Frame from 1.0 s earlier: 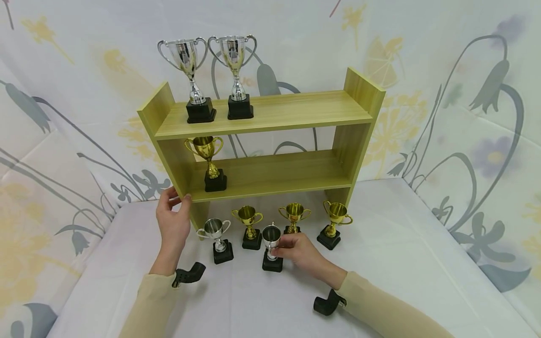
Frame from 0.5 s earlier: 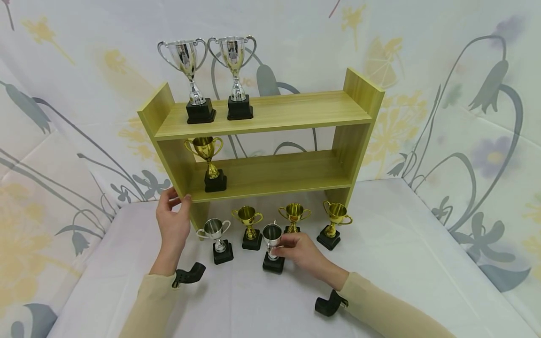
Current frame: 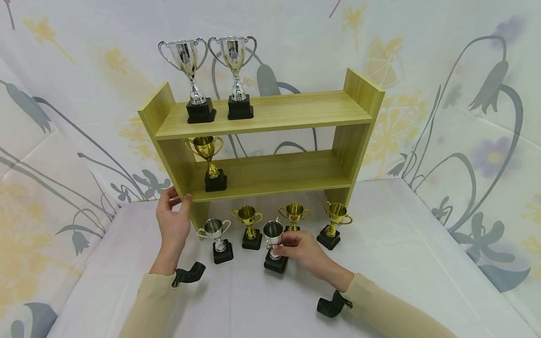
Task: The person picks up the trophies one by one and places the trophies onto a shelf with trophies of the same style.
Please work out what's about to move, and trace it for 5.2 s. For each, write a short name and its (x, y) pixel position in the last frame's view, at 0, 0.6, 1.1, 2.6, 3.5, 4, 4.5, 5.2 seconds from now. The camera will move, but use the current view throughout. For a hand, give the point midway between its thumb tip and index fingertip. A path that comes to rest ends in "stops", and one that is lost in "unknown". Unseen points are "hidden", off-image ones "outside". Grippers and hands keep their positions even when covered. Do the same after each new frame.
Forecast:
silver trophy with black base: (275, 247) (277, 244) (283, 235) (300, 200) (308, 182) (310, 173) (315, 163) (322, 148)
right hand: (276, 248) (278, 245) (283, 236) (300, 203) (308, 185) (310, 176) (314, 166) (322, 151)

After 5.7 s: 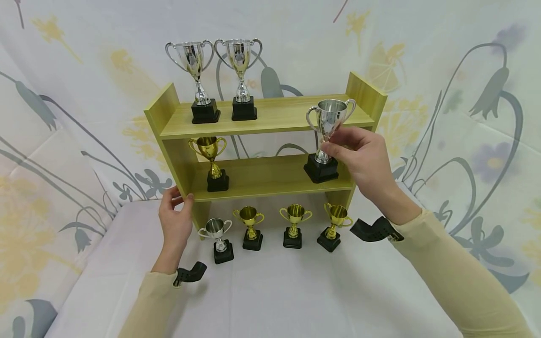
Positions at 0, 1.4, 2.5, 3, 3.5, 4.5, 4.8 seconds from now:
silver trophy with black base: (326, 139) (321, 109) (312, 92) (310, 83) (301, 80) (290, 79) (290, 77)
right hand: (325, 144) (319, 114) (310, 93) (308, 83) (299, 81) (288, 80) (288, 78)

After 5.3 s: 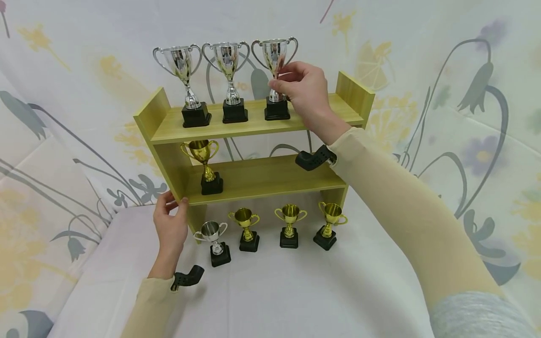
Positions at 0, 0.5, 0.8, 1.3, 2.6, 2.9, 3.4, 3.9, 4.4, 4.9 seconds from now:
right hand: (275, 79) (273, 80) (273, 79) (276, 81) (287, 85) (290, 89) (291, 95) (290, 104) (291, 116) (285, 140)

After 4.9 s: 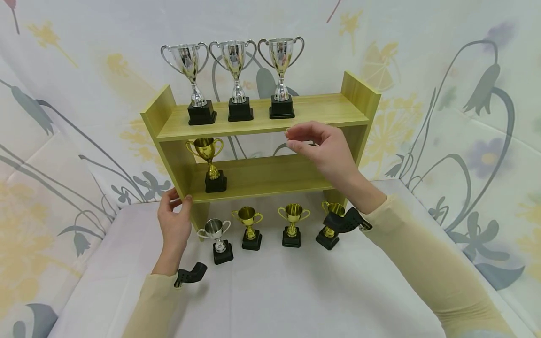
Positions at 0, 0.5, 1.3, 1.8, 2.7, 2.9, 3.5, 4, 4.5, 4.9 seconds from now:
right hand: (290, 139) (285, 160) (278, 187) (268, 209) (257, 237) (254, 240) (242, 241) (238, 239) (235, 239) (228, 240)

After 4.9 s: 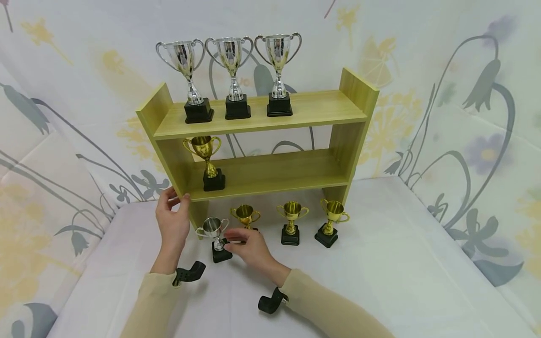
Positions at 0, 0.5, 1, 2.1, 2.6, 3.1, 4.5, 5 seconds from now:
silver trophy with black base: (216, 239) (216, 239) (216, 239) (217, 240) (219, 239) (220, 239) (228, 241) (232, 240)

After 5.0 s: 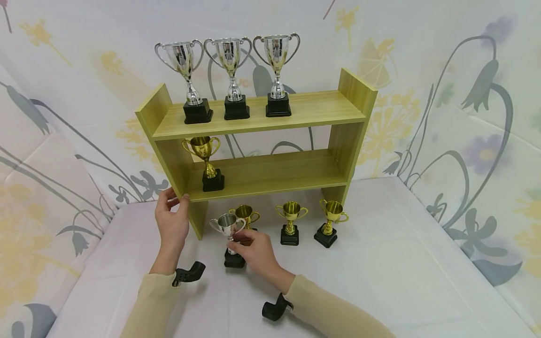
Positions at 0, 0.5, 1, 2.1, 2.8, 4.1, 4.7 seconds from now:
silver trophy with black base: (231, 240) (234, 237) (236, 235) (243, 230) (249, 227) (267, 211) (276, 202)
right hand: (232, 241) (236, 238) (237, 237) (244, 232) (250, 228) (267, 213) (276, 203)

